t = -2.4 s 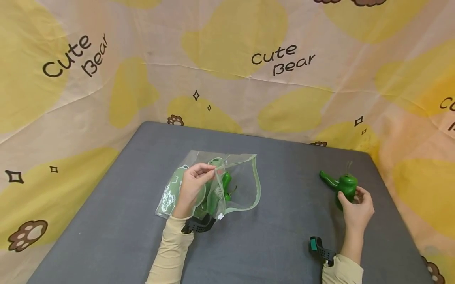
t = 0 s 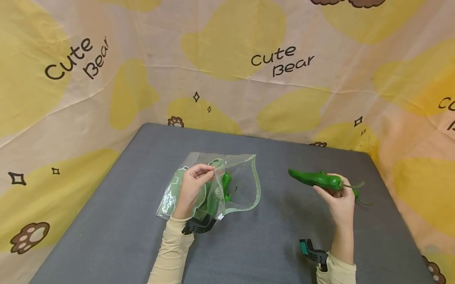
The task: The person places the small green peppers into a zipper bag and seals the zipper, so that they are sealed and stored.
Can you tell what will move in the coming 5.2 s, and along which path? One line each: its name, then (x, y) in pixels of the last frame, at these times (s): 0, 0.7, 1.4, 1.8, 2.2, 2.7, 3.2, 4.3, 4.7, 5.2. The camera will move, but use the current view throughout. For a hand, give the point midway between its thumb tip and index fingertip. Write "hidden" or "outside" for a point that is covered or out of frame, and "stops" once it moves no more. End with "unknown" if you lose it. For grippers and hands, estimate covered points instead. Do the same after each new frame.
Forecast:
green pepper: (316, 179) (309, 181) (293, 179) (291, 180) (288, 183) (286, 185) (274, 188) (253, 193) (253, 193) (249, 191)
right hand: (319, 181) (314, 183) (303, 184) (302, 184) (298, 185) (296, 190) (283, 191) (263, 193) (262, 193) (258, 192)

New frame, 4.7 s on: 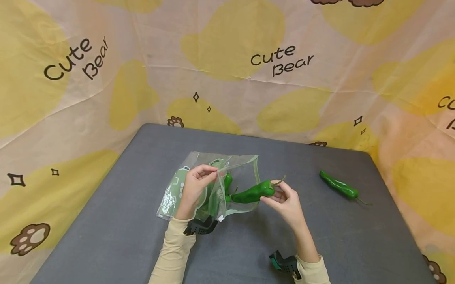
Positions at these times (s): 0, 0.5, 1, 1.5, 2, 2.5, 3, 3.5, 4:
green pepper: (253, 192) (249, 191) (244, 192) (243, 192) (241, 193) (237, 193) (234, 192) (232, 192) (230, 193)
right hand: (262, 193) (258, 192) (252, 193) (251, 192) (250, 192) (246, 192) stops

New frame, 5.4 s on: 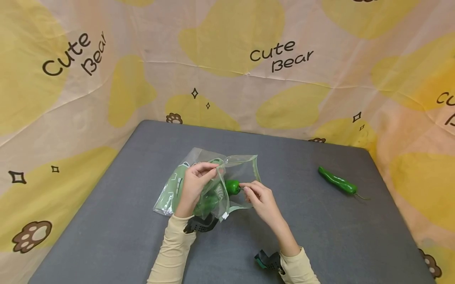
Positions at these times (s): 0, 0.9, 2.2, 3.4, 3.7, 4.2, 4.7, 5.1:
green pepper: (337, 181) (337, 181) (337, 181) (342, 183) (342, 183) (333, 188) (327, 184) (311, 181)
right hand: (239, 188) (243, 191) (306, 175) (333, 181) (333, 181) (325, 184) (319, 182) (305, 181)

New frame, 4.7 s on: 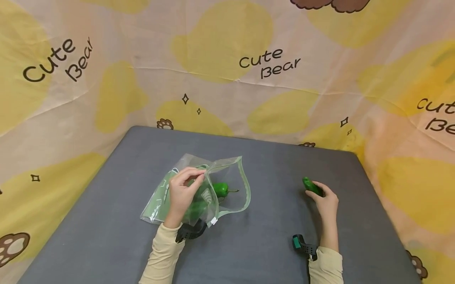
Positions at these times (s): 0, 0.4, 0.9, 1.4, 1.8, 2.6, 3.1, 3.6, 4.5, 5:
green pepper: (316, 189) (299, 186) (292, 187) (290, 188) (290, 187) (291, 183) (290, 184) (281, 186) (256, 189) (247, 191)
right hand: (309, 187) (295, 186) (290, 191) (289, 191) (290, 190) (292, 183) (296, 185) (287, 188) (258, 193) (252, 194)

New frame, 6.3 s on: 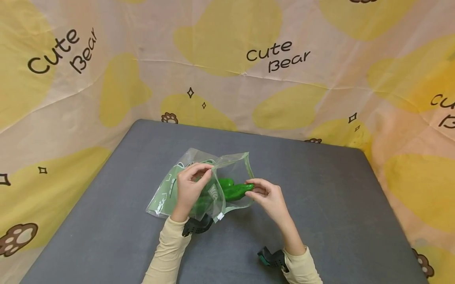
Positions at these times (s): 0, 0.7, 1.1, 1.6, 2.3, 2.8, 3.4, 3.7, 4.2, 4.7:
clear zipper bag with green cartoon print: (202, 184) (202, 183) (201, 184) (202, 184) (202, 188) (204, 190) (208, 194) (209, 195) stops
left hand: (209, 169) (209, 170) (209, 170) (209, 170) (221, 174) (229, 178) (244, 187) (251, 189) (256, 193) (259, 195)
right hand: (244, 189) (243, 189) (242, 189) (243, 189) (231, 220) (231, 227) (250, 233) (254, 238) stops

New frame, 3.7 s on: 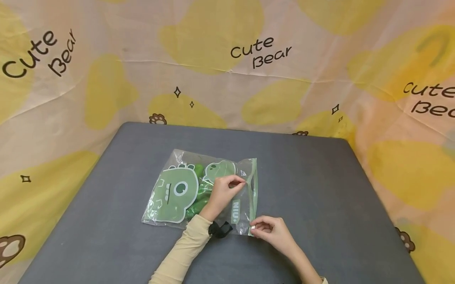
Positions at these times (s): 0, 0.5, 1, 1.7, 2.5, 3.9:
left hand: (243, 183) (248, 187) (251, 188) (248, 239) (250, 246) (251, 246)
right hand: (248, 230) (249, 232) (250, 232) (252, 232) (254, 219) (253, 171)

